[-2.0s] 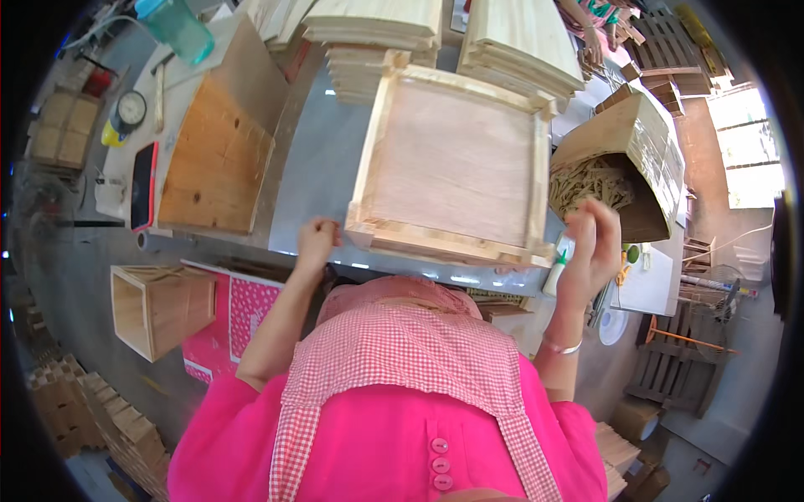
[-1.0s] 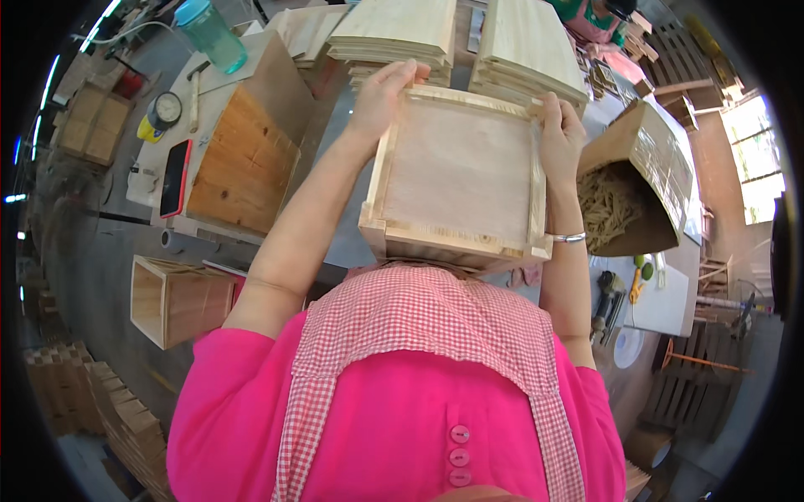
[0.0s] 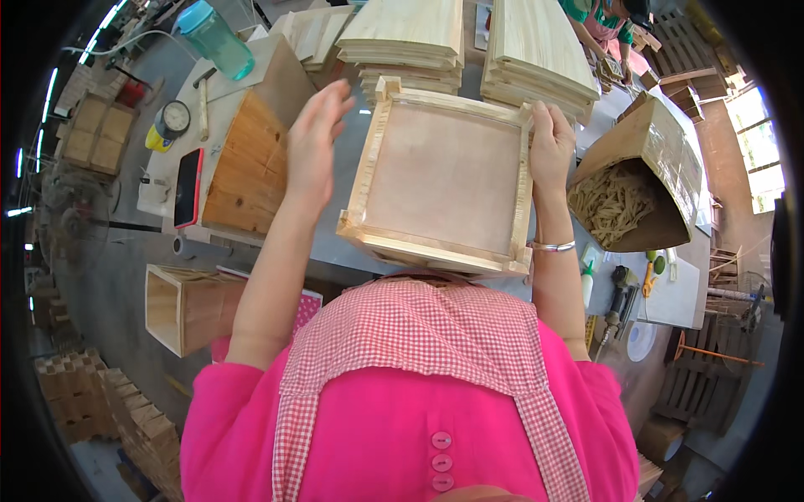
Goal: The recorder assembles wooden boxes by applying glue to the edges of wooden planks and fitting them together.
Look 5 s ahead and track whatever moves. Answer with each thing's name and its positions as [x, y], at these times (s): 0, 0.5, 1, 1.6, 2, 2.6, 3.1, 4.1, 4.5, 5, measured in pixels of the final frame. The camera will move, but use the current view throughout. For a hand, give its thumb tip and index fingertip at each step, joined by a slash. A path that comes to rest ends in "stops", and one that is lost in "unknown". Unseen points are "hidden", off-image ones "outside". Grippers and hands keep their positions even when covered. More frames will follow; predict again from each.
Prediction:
wooden box: [442, 178] [448, 188] [432, 187] [416, 197] [419, 186] [441, 181] [441, 181] [448, 181] [448, 181] [442, 176]
tan rubber band: hidden hidden hidden hidden [605, 192] [436, 197] [448, 138] [439, 246] [436, 244] hidden
left hand: [328, 93]/[347, 87] [387, 72]/[411, 99] [361, 66]/[382, 88] [332, 72]/[361, 95] [356, 68]/[376, 76] [406, 201]/[409, 174] [340, 144]/[324, 142] [355, 233]/[346, 204] [384, 137]/[380, 111] [349, 136]/[351, 110]
right hand: [538, 106]/[528, 121] [540, 105]/[530, 117] [522, 97]/[512, 106] [543, 222]/[546, 225] [614, 174]/[615, 182] [486, 218]/[501, 200] [549, 159]/[572, 162] [529, 253]/[545, 229] [526, 164]/[535, 134] [521, 152]/[520, 123]

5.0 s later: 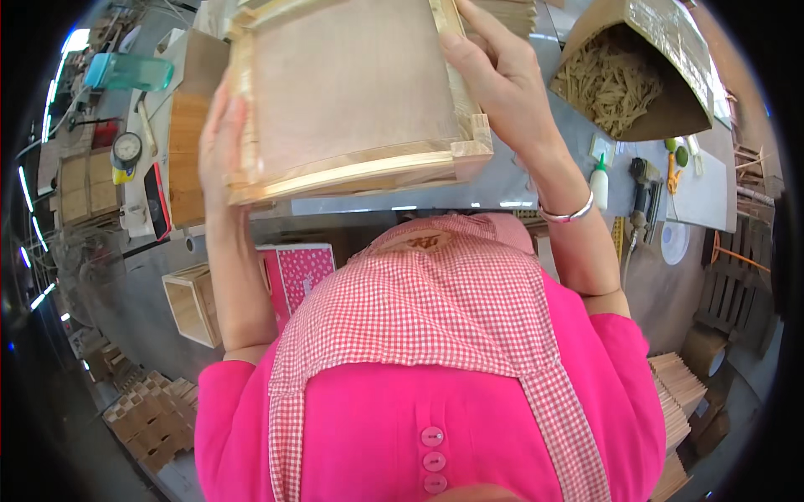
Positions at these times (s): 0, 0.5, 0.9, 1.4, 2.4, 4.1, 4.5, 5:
wooden box: [354, 94] [360, 94] [378, 87] [336, 148] [395, 101] [307, 116] [401, 86] [369, 85]
left hand: [243, 95]/[247, 67] [242, 107]/[263, 92] [292, 111]/[328, 100] [212, 96]/[279, 69] [257, 101]/[309, 88] outside outside outside
right hand: [442, 33]/[442, 3] [450, 57]/[452, 26] [469, 118]/[458, 121] [565, 84]/[514, 41] [590, 110]/[582, 89] [302, 203]/[270, 185] outside [486, 6]/[474, 25]

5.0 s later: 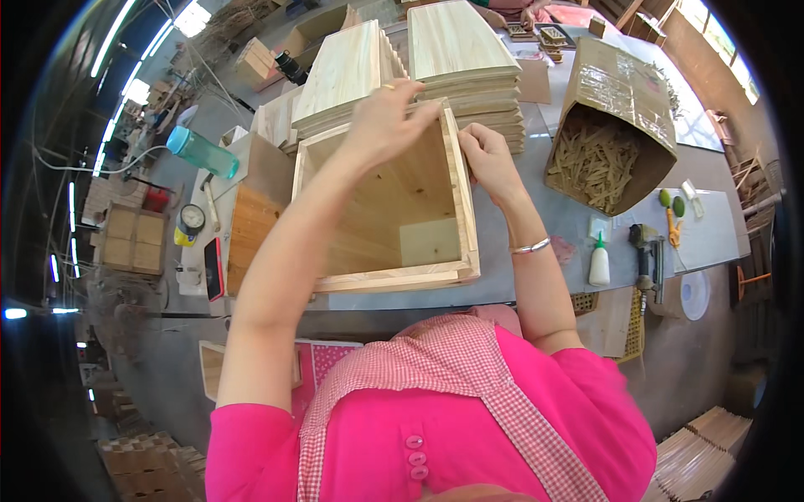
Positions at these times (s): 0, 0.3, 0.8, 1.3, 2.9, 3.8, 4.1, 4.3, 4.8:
wooden box: [387, 201] [380, 208] [384, 212] [386, 212] [351, 235] [264, 388] [271, 469] [290, 461] [252, 443]
left hand: [434, 110]/[416, 88] [452, 128]/[427, 102] [450, 110]/[430, 95] [449, 112]/[432, 93] [506, 212]/[515, 214] [263, 366]/[276, 355] [320, 490]/[321, 478] [323, 486]/[324, 478] [272, 450]/[277, 447]
right hand: [459, 131]/[454, 148] [456, 108]/[453, 115] [470, 181]/[465, 165] [482, 216]/[475, 190] [574, 189]/[582, 177] [306, 290]/[284, 259] [245, 424]/[231, 416] [253, 412]/[241, 405] [381, 300]/[383, 296]

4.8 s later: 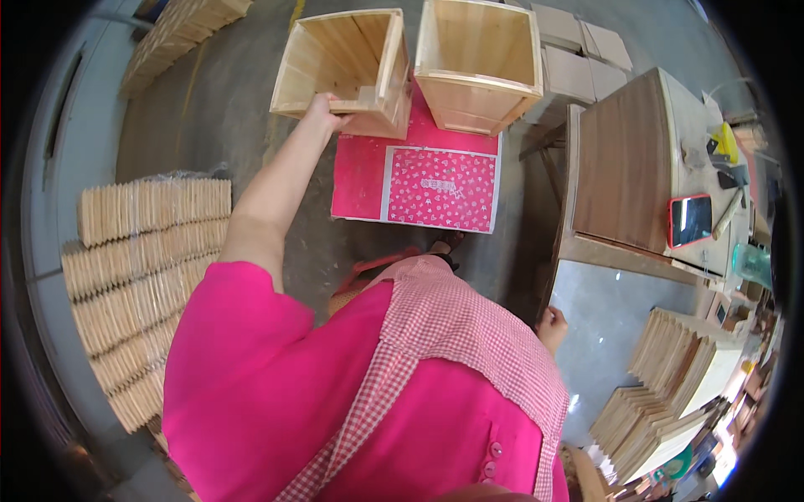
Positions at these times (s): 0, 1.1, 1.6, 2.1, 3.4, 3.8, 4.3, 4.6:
wooden box: [345, 73] hidden hidden hidden [383, 104] stops
pink rag: [517, 439] [517, 439] [517, 439] [517, 439] [602, 307] [538, 394] [588, 383] [609, 291]
red plastic stool: [374, 267] [437, 334] [387, 332] hidden hidden hidden hidden hidden
left hand: [333, 96]/[338, 99] [515, 287]/[517, 276] [513, 337]/[521, 338] [508, 335]/[518, 337] [470, 262]/[473, 258] [538, 315]/[544, 313] [553, 312]/[564, 311] [555, 314]/[568, 310]
right hand: [546, 309]/[547, 307] [391, 311]/[393, 309] [407, 287]/[414, 286] [453, 324]/[457, 323] [593, 285]/[603, 275] [533, 387]/[554, 385] [593, 360]/[610, 358] [587, 274]/[602, 260]

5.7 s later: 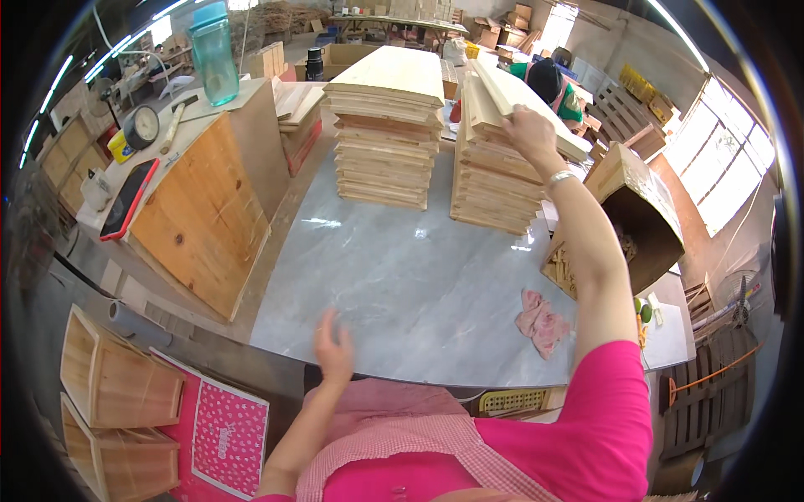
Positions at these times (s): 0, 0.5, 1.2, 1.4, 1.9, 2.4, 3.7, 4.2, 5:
tapered wooden plank: [528, 107] [531, 212] [377, 340] [373, 324] [320, 307] [370, 335] [367, 328] [434, 344] [406, 371]
tapered wooden plank: hidden hidden hidden hidden [401, 350] [423, 357] [409, 333] [380, 333] [366, 340]
left hand: [350, 327]/[337, 308] [522, 306]/[529, 287] [324, 402]/[331, 377] [315, 384]/[318, 374] [267, 409]/[243, 381] [335, 405]/[344, 391] [345, 403]/[348, 383] [330, 381]/[331, 368] [317, 385]/[311, 378]
right hand: [505, 121]/[520, 120] [474, 305]/[505, 294] [421, 272]/[428, 257] [422, 264]/[430, 254] [397, 235]/[412, 211] [490, 282]/[494, 273] [528, 320]/[539, 308] [485, 281]/[495, 266] [416, 273]/[427, 262]

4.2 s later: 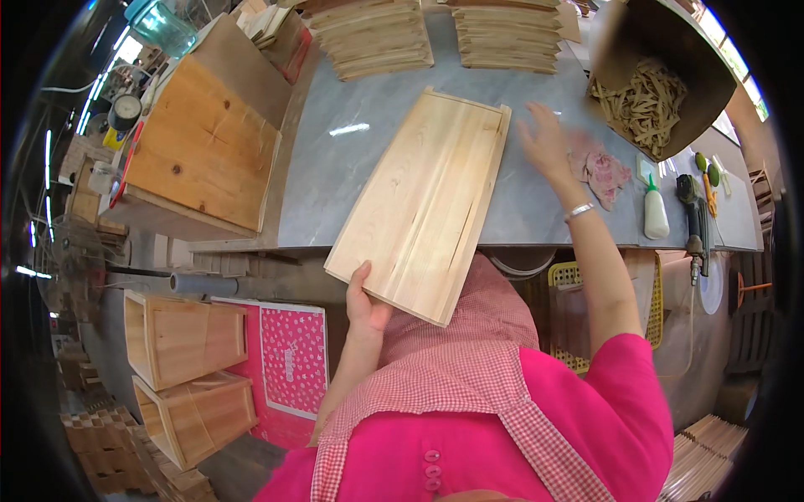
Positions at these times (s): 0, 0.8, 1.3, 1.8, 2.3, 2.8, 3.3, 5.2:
tapered wooden plank: [482, 207] [456, 243] [454, 230] [461, 221] stops
tapered wooden plank: [417, 203] [403, 213] [406, 193] [409, 193] [409, 193] [409, 193] [409, 193] [440, 224]
tapered wooden plank: outside outside outside outside outside outside outside [388, 197]
left hand: [365, 264]/[371, 252] [355, 272]/[353, 269] [357, 236]/[356, 238] [299, 224]/[285, 223] outside outside outside [341, 266]/[340, 259]
right hand: [519, 122]/[527, 104] [439, 128]/[450, 116] [446, 109]/[462, 101] [448, 114]/[460, 101] [450, 115]/[462, 99] [451, 116]/[462, 99] [451, 115]/[461, 100] [453, 112]/[466, 93]

